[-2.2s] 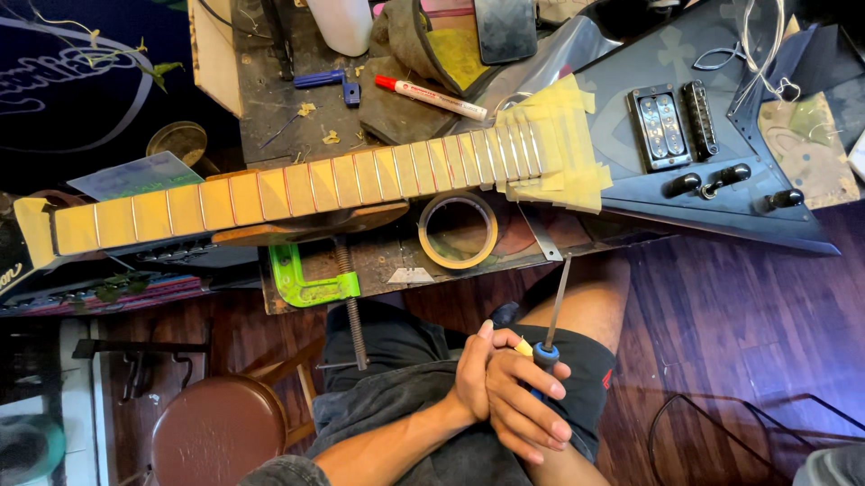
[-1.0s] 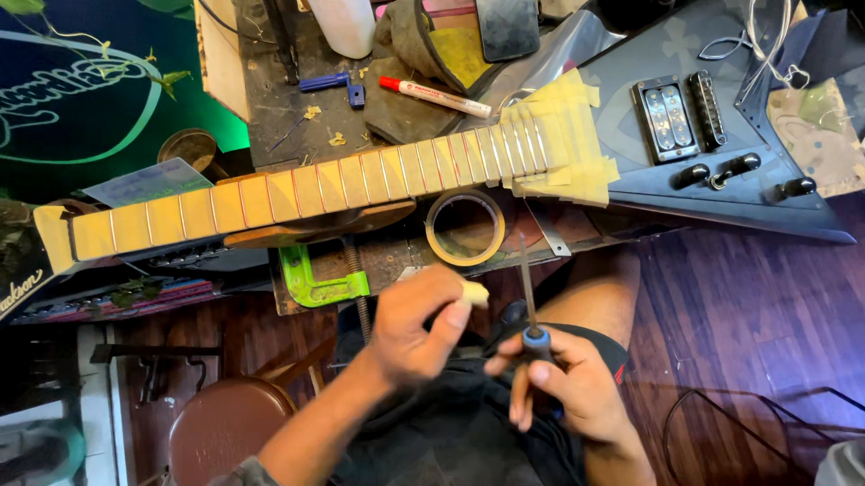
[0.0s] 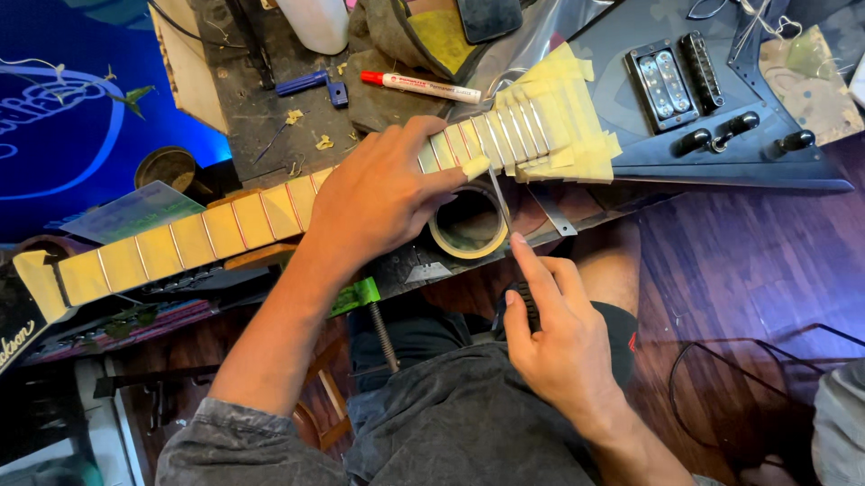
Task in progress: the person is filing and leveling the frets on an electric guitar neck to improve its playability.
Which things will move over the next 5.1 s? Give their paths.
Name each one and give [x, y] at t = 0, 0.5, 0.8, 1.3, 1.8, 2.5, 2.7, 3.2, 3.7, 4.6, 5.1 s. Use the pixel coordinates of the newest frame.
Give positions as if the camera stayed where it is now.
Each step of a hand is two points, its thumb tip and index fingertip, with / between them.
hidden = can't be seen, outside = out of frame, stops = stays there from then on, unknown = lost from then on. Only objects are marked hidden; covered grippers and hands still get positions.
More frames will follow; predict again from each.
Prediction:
metal file with blue and black handle: [514, 238] [487, 166] [512, 229] [501, 194] [490, 172] [513, 224] [492, 179] [493, 186] [511, 232] [511, 235] [498, 192]
left hand: [443, 193]/[460, 175] [439, 184]/[464, 168] [435, 187]/[457, 175] [438, 187]/[460, 166] [440, 184]/[460, 157] [436, 189]/[451, 169] [446, 183]/[455, 169] [442, 193]/[451, 176] [436, 192]/[455, 177] [434, 195]/[456, 177] [430, 197]/[465, 168]
right hand: [516, 295]/[516, 239] [497, 236]/[494, 172] [518, 289]/[518, 233] [507, 259]/[506, 195] [496, 246]/[487, 173] [520, 282]/[520, 224] [500, 232]/[500, 170] [499, 239]/[503, 176] [517, 278]/[517, 222] [517, 282]/[517, 228] [509, 246]/[511, 185]

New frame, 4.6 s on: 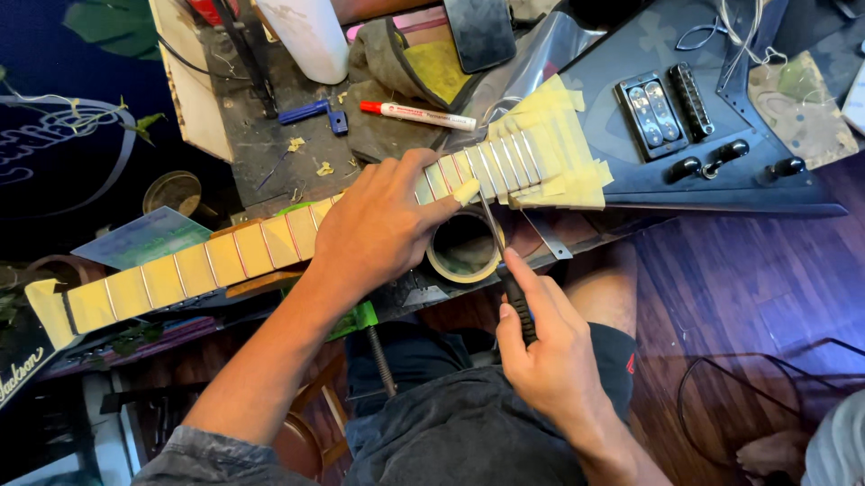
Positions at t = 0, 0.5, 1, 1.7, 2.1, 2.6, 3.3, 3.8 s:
metal file with blue and black handle: [503, 259] [490, 218] [504, 252] [501, 213] [499, 248] [489, 219] [488, 210] [482, 206]
right hand: [509, 305]/[509, 253] [501, 270]/[502, 211] [511, 302]/[513, 244] [507, 276]/[504, 216] [500, 303]/[496, 250] [497, 281]/[492, 223] [489, 273]/[492, 213] [491, 255]/[490, 196]

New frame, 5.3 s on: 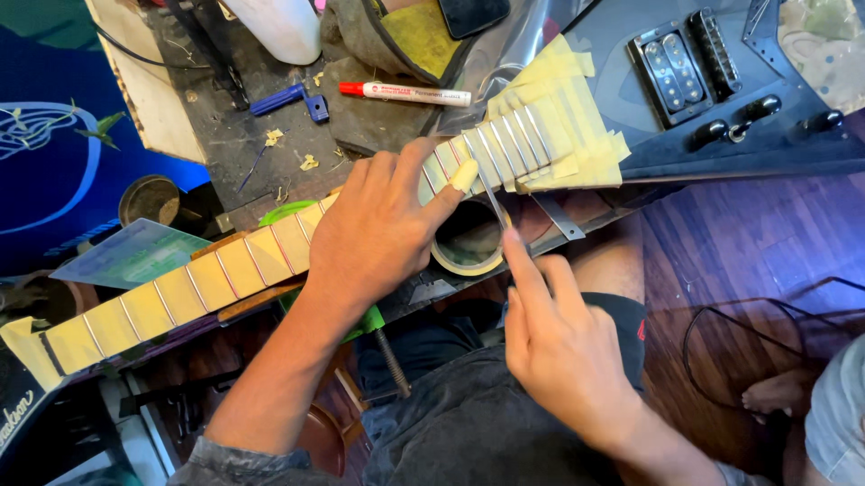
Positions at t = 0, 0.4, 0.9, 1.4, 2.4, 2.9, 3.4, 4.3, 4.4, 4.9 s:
metal file with blue and black handle: [506, 229] [510, 242] [495, 211] [486, 189] [512, 251] [509, 245] [499, 218] [526, 265] [524, 256] [508, 229]
left hand: [431, 206]/[450, 180] [433, 207]/[449, 177] [430, 211]/[447, 178] [428, 210]/[450, 175] [416, 219]/[456, 218] [427, 211]/[452, 192] [433, 211]/[455, 190] [433, 212]/[459, 208] [437, 210]/[458, 202] [435, 217]/[454, 201]
right hand: [512, 298]/[511, 235] [517, 306]/[515, 245] [507, 264]/[507, 200] [496, 249]/[498, 180] [521, 315]/[505, 249] [525, 314]/[507, 250] [508, 283]/[494, 221] [533, 312]/[530, 264] [534, 297]/[532, 250] [520, 273]/[518, 220]

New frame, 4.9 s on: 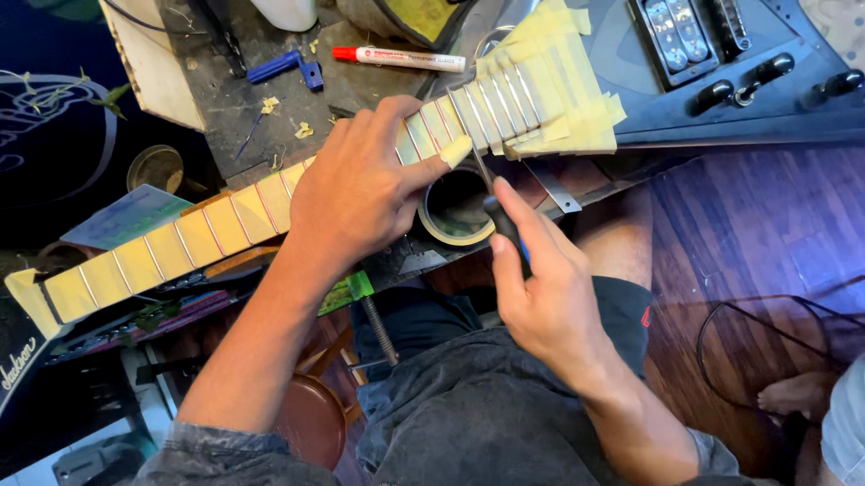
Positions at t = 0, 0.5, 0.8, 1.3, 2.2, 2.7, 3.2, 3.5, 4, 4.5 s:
metal file with blue and black handle: [491, 193] [491, 215] [507, 234] [508, 238] [499, 217] [524, 216] [503, 219] [497, 215] [484, 178] [483, 173]
left hand: [421, 182]/[440, 167] [429, 176]/[438, 174] [418, 174]/[449, 160] [417, 178]/[443, 157] [414, 179]/[442, 158] [437, 177]/[428, 140] [425, 175]/[441, 173] [413, 186]/[442, 169] [421, 181]/[443, 169] [419, 183]/[440, 162]
right hand: [502, 239]/[502, 184] [498, 261]/[495, 207] [510, 289]/[503, 238] [517, 285]/[514, 236] [508, 259]/[510, 207] [545, 259]/[542, 200] [524, 260]/[512, 211] [509, 251]/[500, 204] [498, 227]/[490, 177] [499, 220]/[489, 167]

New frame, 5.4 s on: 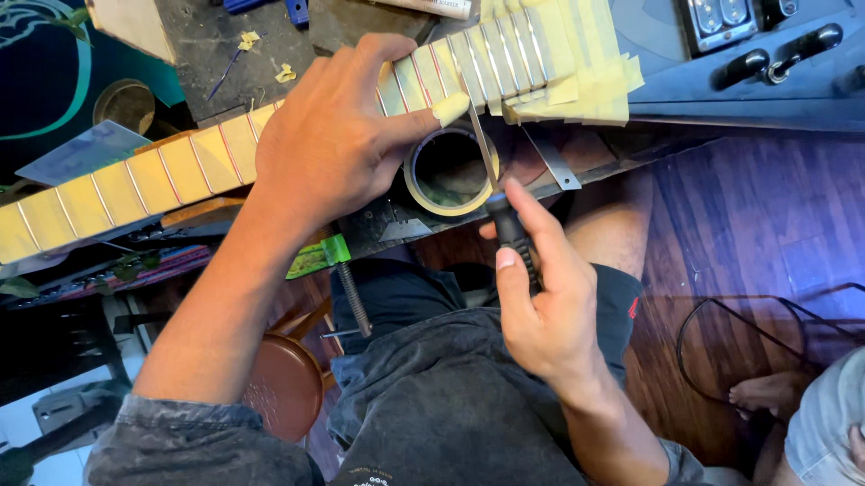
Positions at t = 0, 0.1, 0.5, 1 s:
metal file with blue and black handle: [496, 193] [498, 213] [468, 111] [477, 104]
right hand: [510, 252]/[513, 186] [512, 272]/[514, 212] [476, 172]/[478, 97] [491, 162]/[493, 97]

